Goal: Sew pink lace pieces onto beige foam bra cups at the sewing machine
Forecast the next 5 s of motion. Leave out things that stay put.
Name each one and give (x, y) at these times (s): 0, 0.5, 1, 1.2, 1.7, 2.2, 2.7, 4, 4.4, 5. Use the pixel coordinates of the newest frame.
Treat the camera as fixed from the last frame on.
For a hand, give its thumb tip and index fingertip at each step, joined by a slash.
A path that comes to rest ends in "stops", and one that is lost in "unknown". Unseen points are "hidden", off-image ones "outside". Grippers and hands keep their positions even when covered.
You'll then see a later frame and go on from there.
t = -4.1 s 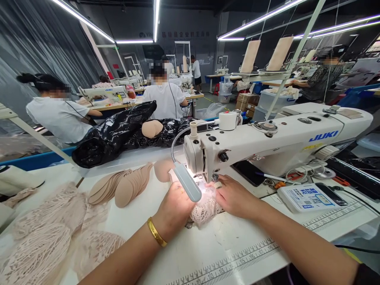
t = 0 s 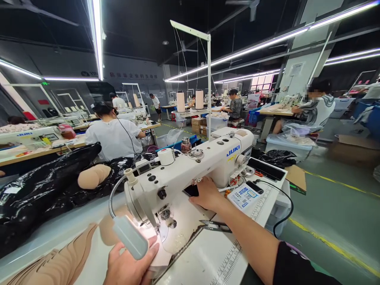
pink lace piece with foam cup: (157, 252) (158, 251) (159, 252) (165, 252) (164, 255) (162, 251) (163, 250) hidden hidden hidden
right hand: (190, 199)/(195, 183) (170, 248)/(181, 241) (173, 246)/(181, 242) (175, 242)/(179, 245) (174, 251)/(179, 256) (178, 253)/(184, 258) (176, 244)/(180, 250) outside outside outside

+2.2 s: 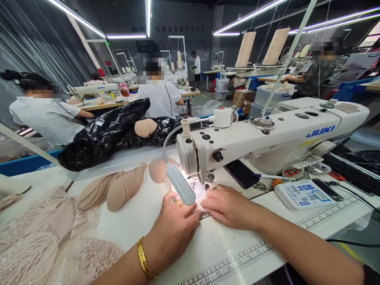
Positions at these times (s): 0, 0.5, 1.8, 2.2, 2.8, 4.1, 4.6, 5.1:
pink lace piece: (97, 256) (97, 256) outside outside outside (171, 264) outside (177, 275)
beige foam cup piece: hidden hidden (155, 180) (155, 180) (155, 180) (142, 180) (157, 251) (149, 252)
left hand: (193, 215)/(205, 215) (192, 206)/(196, 209) outside outside (141, 283)/(139, 281) (132, 180)/(130, 174) (149, 263)/(142, 239) (138, 264)/(133, 238)
right hand: (210, 208)/(215, 214) (208, 201)/(212, 207) outside/(164, 246) (167, 236)/(170, 252) (182, 221)/(183, 226) (184, 212)/(186, 213) (191, 230)/(189, 212) (194, 217)/(194, 208)

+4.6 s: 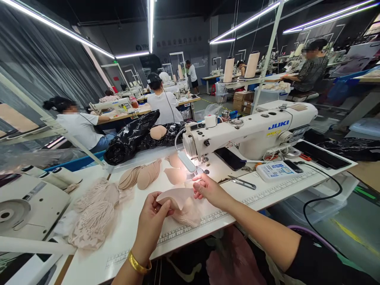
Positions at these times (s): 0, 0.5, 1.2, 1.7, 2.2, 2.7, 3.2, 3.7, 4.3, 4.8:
pink lace piece: (188, 211) (187, 210) (176, 237) (167, 184) (165, 197) (170, 185) (169, 183) (171, 184) (171, 175) (171, 172)
beige foam cup piece: (175, 196) (171, 195) (178, 227) (171, 195) (174, 200) (187, 185) (193, 184) (195, 184) (194, 179) (194, 178)
left hand: (172, 198)/(166, 194) (167, 198)/(161, 193) (191, 246)/(198, 202) (166, 209)/(163, 212) (171, 171)/(171, 175) (190, 189)/(190, 195) (193, 186)/(192, 191) (195, 185)/(197, 185) (194, 179)/(195, 181) (192, 175)/(194, 180)
right hand: (193, 183)/(193, 182) (195, 181)/(196, 180) (195, 229)/(180, 225) (186, 199)/(177, 204) (192, 201)/(188, 210) (196, 188)/(197, 194) (204, 182)/(202, 186) (205, 181)/(202, 185) (205, 178)/(201, 181) (206, 178)/(202, 181)

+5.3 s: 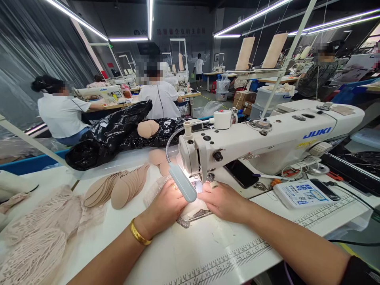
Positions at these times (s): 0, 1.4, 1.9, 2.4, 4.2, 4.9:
pink lace piece: (158, 191) (155, 244) outside outside (219, 257) (225, 242)
beige foam cup piece: (191, 198) (176, 258) outside outside (203, 226) (206, 216)
left hand: (188, 197)/(194, 203) (157, 252)/(169, 241) outside/(175, 252) (161, 272)/(170, 256) (185, 244)/(195, 253) (191, 240)/(203, 241)
right hand: (210, 200)/(201, 203) outside/(182, 262) (186, 260)/(178, 224) (190, 277)/(192, 220) unknown

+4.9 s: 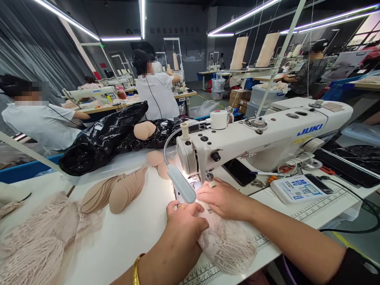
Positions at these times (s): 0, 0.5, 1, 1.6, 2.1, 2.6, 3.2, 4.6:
pink lace piece: (226, 240) (226, 234) (227, 234) (224, 232) (218, 227) (215, 223) (204, 218) (195, 206)
beige foam cup piece: (206, 215) (205, 212) (206, 213) (205, 212) (201, 207) (199, 205) (197, 203) (193, 207)
left hand: (192, 240)/(204, 241) (191, 233)/(207, 236) (194, 233)/(209, 238) (192, 230)/(205, 237) (193, 221)/(200, 234) unknown
right hand: (211, 201)/(204, 208) (210, 198)/(199, 201) (212, 196)/(206, 203) (214, 195)/(211, 203) (213, 200)/(215, 208) (216, 198)/(219, 205) (216, 200)/(217, 206) (208, 201)/(200, 198)

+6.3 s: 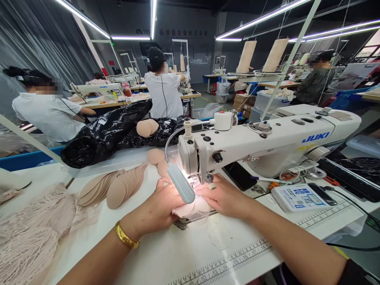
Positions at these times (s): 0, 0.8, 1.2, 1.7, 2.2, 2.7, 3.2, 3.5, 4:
pink lace piece: (193, 204) (190, 204) (187, 201) (187, 201) (187, 200) (191, 202) (187, 196) (184, 192) (181, 188)
beige foam cup piece: (189, 207) (185, 205) (183, 204) (183, 205) (183, 204) (188, 206) (195, 204) stops
right hand: (207, 195)/(201, 200) (207, 194)/(204, 201) (208, 188)/(204, 191) (208, 188)/(208, 194) (208, 188)/(210, 195) (207, 190)/(205, 194) (209, 210)/(211, 218) (210, 210)/(210, 217) (208, 200)/(203, 205)

